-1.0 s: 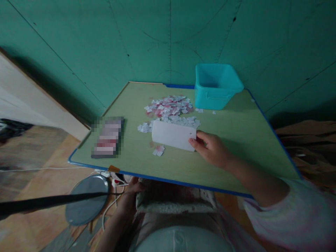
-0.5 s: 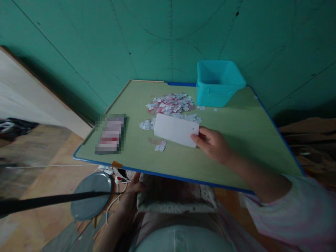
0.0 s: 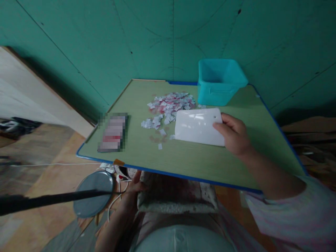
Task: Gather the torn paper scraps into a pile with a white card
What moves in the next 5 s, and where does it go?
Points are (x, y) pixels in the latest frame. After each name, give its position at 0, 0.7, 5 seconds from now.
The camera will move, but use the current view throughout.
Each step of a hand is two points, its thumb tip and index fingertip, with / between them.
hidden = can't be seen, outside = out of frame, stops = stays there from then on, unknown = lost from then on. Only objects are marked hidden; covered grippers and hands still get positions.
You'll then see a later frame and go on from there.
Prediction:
white plastic card: (200, 127) (204, 112) (173, 149)
right hand: (212, 125)/(211, 128) (218, 114)/(216, 116) (190, 149)/(189, 151)

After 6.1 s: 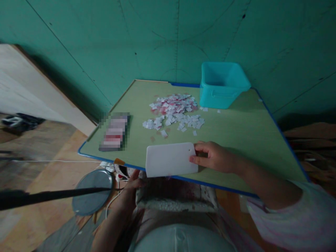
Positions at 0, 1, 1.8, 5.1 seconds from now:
white plastic card: (171, 160) (173, 159) (183, 127) (176, 148)
right hand: (189, 159)/(186, 159) (191, 166)/(187, 163) (196, 135)/(195, 135) (190, 155)/(190, 149)

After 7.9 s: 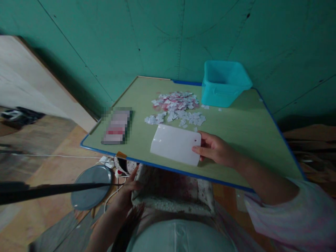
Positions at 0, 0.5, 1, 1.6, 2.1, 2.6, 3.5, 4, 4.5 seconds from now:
white plastic card: (176, 145) (172, 153) (170, 162) (192, 124) (189, 129) (196, 126) (197, 117) (198, 128) (199, 121)
left hand: (141, 186)/(142, 170) (145, 182)/(147, 162) (144, 187)/(145, 165) (145, 187)/(147, 166) (146, 183)/(147, 164) (146, 180)/(147, 162) (141, 187)/(143, 164) stops
right hand: (191, 150)/(189, 145) (189, 155)/(187, 152) (187, 166)/(189, 165) (202, 131)/(203, 128) (200, 134)/(200, 133) (208, 131)/(211, 133) (207, 127)/(206, 122) (211, 128)/(210, 127) (210, 126)/(209, 121)

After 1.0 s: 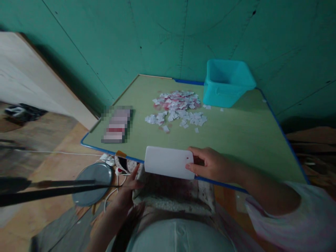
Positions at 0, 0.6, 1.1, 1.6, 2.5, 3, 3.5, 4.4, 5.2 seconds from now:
white plastic card: (170, 162) (193, 124) (189, 129) (197, 126) (198, 117) (199, 128) (200, 121) (168, 137) (187, 130)
left hand: (143, 186)/(145, 164) (144, 187)/(147, 165) (145, 182)/(146, 163) (145, 179)/(147, 161) (140, 186)/(143, 163) (140, 187)/(144, 163) (142, 186)/(145, 163) (145, 180)/(147, 161) (143, 186)/(144, 164)
right hand: (187, 166)/(188, 165) (203, 131)/(203, 128) (201, 135)/(201, 133) (209, 132)/(211, 134) (208, 127)/(208, 122) (212, 129)/(211, 127) (211, 126)/(210, 121) (191, 141)/(180, 139) (202, 136)/(199, 133)

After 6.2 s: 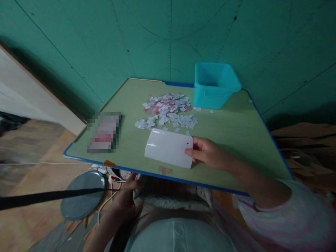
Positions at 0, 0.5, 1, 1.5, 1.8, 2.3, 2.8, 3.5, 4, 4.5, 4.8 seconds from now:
white plastic card: (169, 148) (167, 152) (166, 154) (164, 157) (164, 158) (162, 158) (181, 123) (189, 125) (179, 131) (187, 136) (189, 133)
white paper scrap: (165, 130) (165, 130) (165, 130) (165, 130) (165, 130) (165, 130) (165, 130) (165, 130) (157, 138) (162, 151) (162, 151)
left hand: (144, 185)/(146, 169) (142, 185)/(143, 166) (140, 190)/(142, 168) (137, 195)/(138, 170) (137, 197)/(139, 171) (138, 196)/(140, 171) (139, 191)/(141, 168) (139, 189)/(142, 167) (137, 192)/(139, 170) stops
right hand: (184, 153)/(181, 150) (183, 156)/(180, 154) (182, 159)/(179, 156) (180, 161)/(179, 159) (180, 162)/(180, 161) (180, 163)/(177, 162) (192, 134)/(190, 131) (200, 128)/(197, 125) (190, 136)/(188, 133) (199, 133)/(195, 132) (202, 131)/(197, 129)

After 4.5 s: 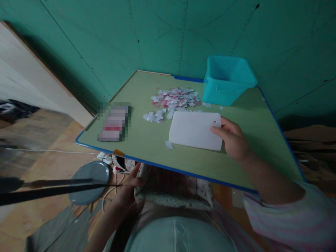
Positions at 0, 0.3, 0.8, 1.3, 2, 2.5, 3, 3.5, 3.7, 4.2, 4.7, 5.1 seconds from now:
white plastic card: (196, 131) (198, 128) (197, 133) (196, 135) (192, 137) (192, 136) (193, 138) (198, 133) (200, 134) (195, 143) (192, 146) (191, 150)
white paper scrap: (169, 145) (169, 144) (167, 148) (167, 151) (168, 160) (167, 154) (167, 157) (168, 154) (168, 154) (167, 155) hidden hidden
right hand: (209, 128)/(205, 127) (213, 126)/(208, 124) (209, 129)/(204, 127) (208, 131)/(202, 127) (203, 134)/(198, 132) (205, 133)/(198, 129) (204, 133)/(198, 130) (209, 128)/(204, 124) (211, 128)/(206, 126) (205, 137)/(198, 134) (203, 140)/(194, 137) (201, 143)/(194, 142)

